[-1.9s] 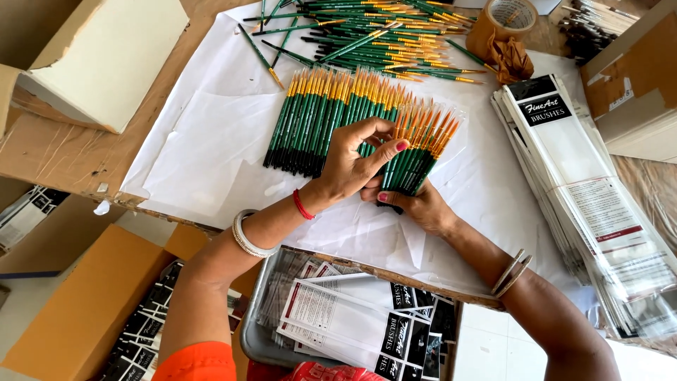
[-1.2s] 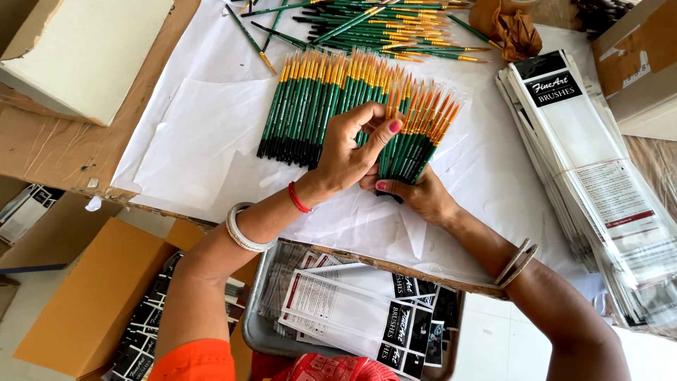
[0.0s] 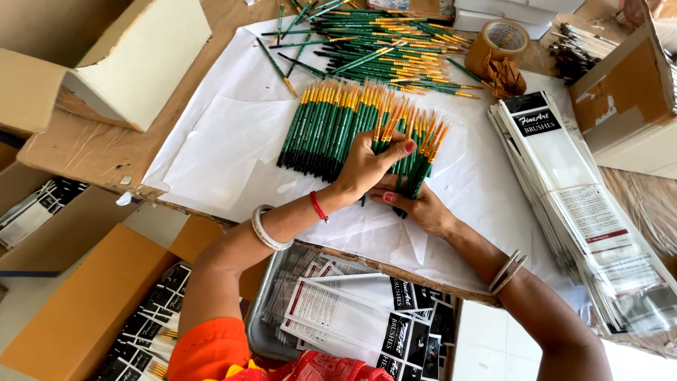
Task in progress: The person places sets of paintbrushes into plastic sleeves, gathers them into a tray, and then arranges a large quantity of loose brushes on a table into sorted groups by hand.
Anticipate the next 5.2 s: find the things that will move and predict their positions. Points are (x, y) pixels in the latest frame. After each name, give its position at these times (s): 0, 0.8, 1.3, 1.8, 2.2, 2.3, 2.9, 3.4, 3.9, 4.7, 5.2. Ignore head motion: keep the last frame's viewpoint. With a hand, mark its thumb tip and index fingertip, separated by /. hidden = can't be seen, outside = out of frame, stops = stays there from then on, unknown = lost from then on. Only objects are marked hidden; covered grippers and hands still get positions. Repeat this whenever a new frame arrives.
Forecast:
bunch of green paintbrushes: (415, 164) (443, 161) (456, 130) (479, 122) (438, 200) (426, 196) (405, 179) (421, 177) stops
small set of green paintbrushes: hidden (215, 125) (213, 137) (208, 142) (198, 144) stops
left hand: (413, 149)/(410, 147) (244, 127)/(209, 107) (234, 138)/(213, 125) (223, 136)/(210, 123) outside outside outside (414, 175)/(424, 141) (427, 178)/(438, 172) (421, 175)/(422, 167) (418, 171)/(427, 163)
right hand: (388, 198)/(377, 186) (430, 159)/(428, 179) (444, 139)/(460, 159) (467, 123)/(474, 126) (420, 196)/(420, 207) (414, 191)/(413, 203) (389, 204)/(381, 208) (394, 207)/(384, 203) (391, 212)/(382, 201) stops

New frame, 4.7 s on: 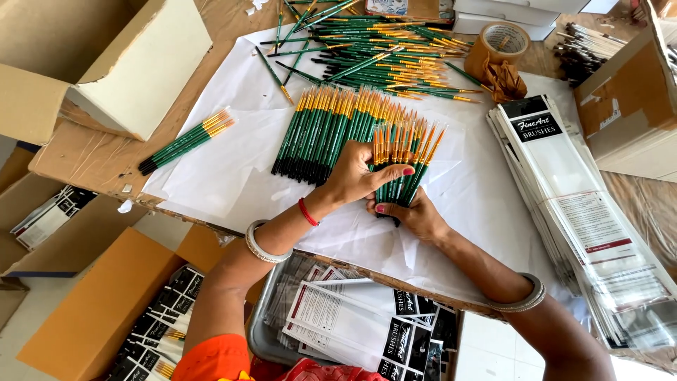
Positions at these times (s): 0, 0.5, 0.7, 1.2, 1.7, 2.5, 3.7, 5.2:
left hand: (406, 168)/(408, 160) (402, 164)/(412, 156) (405, 168)/(409, 158) (402, 166)/(414, 157) (402, 164)/(406, 159) (394, 160)/(401, 155) (387, 164)/(398, 158) (368, 149)/(381, 146)

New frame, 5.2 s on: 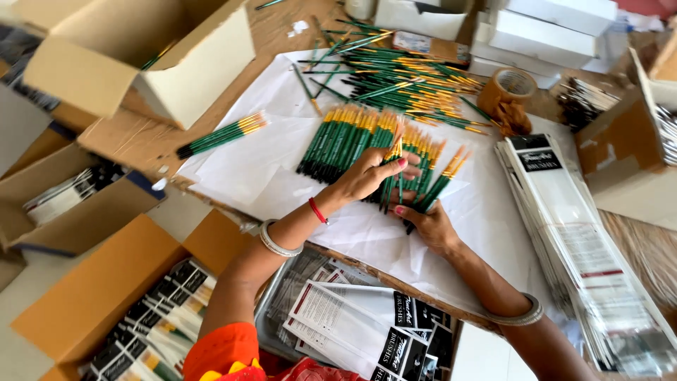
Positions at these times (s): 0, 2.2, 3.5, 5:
bunch of green paintbrushes: (434, 190) (533, 231) (448, 235) (453, 241)
small set of green paintbrushes: (392, 164) (285, 126) stops
left hand: (402, 159)/(413, 159) outside (434, 260)/(439, 253) (455, 237)/(456, 222)
right hand: (395, 210)/(392, 197) (487, 221)/(485, 220) (407, 255)/(413, 245) (408, 257)/(409, 245)

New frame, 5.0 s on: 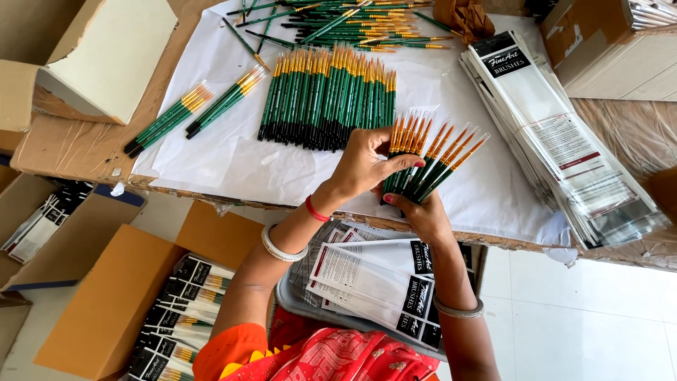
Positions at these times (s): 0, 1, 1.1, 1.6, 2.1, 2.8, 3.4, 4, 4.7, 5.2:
bunch of green paintbrushes: (423, 167) (419, 165) (419, 165) (423, 167) (430, 162) (443, 145) (423, 164) (401, 160) (394, 162) (395, 162)
small set of green paintbrushes: hidden hidden hidden hidden (382, 150) (228, 151) (186, 150) stops
left hand: (421, 162)/(419, 147) (384, 134)/(374, 161) (383, 123)/(411, 140) (414, 151)/(415, 140) (395, 148)/(405, 147) (252, 163)/(222, 152) (215, 158)/(190, 135) (415, 164)/(412, 149) (403, 160)/(408, 155) (404, 157)/(413, 148)
right hand: (387, 197)/(385, 185) (386, 194)/(382, 182) (386, 193)/(382, 181) (386, 195)/(384, 181) (384, 193)/(387, 173) (441, 172)/(413, 170) (395, 191)/(385, 184) (375, 198)/(370, 190) stops

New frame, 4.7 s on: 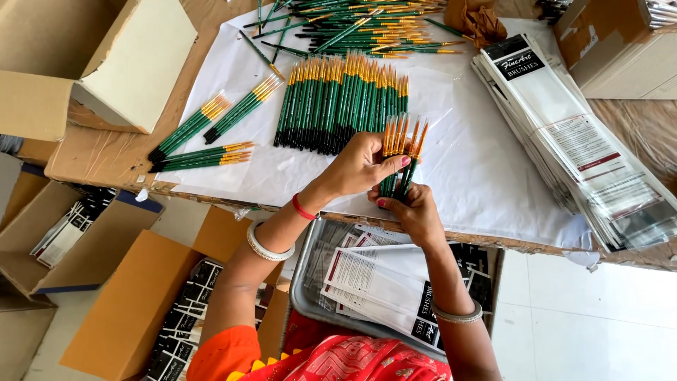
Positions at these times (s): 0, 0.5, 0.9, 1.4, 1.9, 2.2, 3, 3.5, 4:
bunch of green paintbrushes: (399, 164) (400, 165) (400, 166) (405, 161) (401, 171) (416, 166) (365, 161) (260, 177) (259, 176)
single green paintbrush: hidden hidden hidden (390, 145) (341, 53) hidden hidden hidden hidden
bunch of green paintbrushes: hidden hidden hidden hidden hidden hidden hidden (409, 116) (424, 101)
left hand: (407, 162)/(413, 157) (408, 159)/(417, 151) (412, 160)/(415, 153) (396, 164)/(393, 159) (348, 68)/(351, 60) (368, 42)/(369, 32) (387, 156)/(371, 168) (289, 189)/(270, 164) (286, 190)/(268, 163)
right hand: (382, 200)/(375, 191) (380, 200)/(375, 193) (381, 199)/(375, 193) (382, 196)/(377, 193) (386, 201)/(375, 192) (392, 199)/(390, 191) (394, 200)/(398, 179) (418, 115)/(427, 113) (411, 93)/(437, 97)

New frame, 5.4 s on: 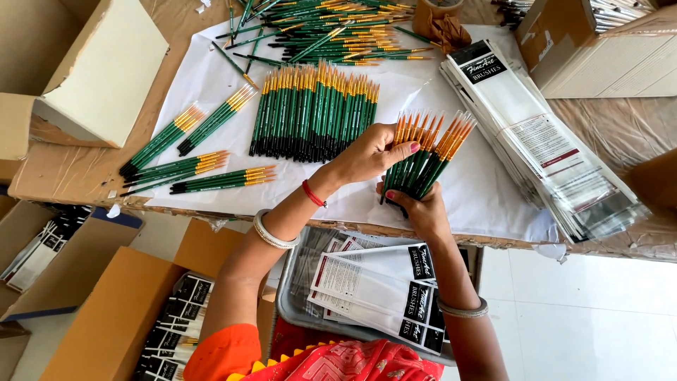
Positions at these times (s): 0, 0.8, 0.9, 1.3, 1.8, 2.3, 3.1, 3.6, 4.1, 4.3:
bunch of green paintbrushes: (425, 159) (433, 162) (434, 161) (436, 161) (466, 166) (453, 145) (409, 174) (412, 175) (423, 174) (433, 177)
small set of green paintbrushes: hidden (394, 158) (394, 158) (392, 158) (344, 147) (283, 184) (276, 190) stops
small set of green paintbrushes: hidden hidden hidden hidden hidden hidden hidden hidden (389, 163) (350, 150)
left hand: (417, 149)/(393, 160) (413, 150)/(428, 141) (411, 149)/(429, 141) (409, 150)/(426, 140) (363, 140)/(360, 147) (320, 193)/(301, 175) (382, 172)/(386, 153) (415, 165)/(415, 157) (408, 165)/(413, 160) (366, 147)/(378, 140)
right hand: (390, 192)/(386, 184) (387, 195)/(384, 182) (387, 195)/(384, 182) (389, 195)/(389, 182) (422, 173)/(412, 173) (434, 171)/(421, 185) (380, 202)/(373, 196) (378, 207)/(372, 197) (380, 204)/(376, 200) (380, 199)/(375, 180)

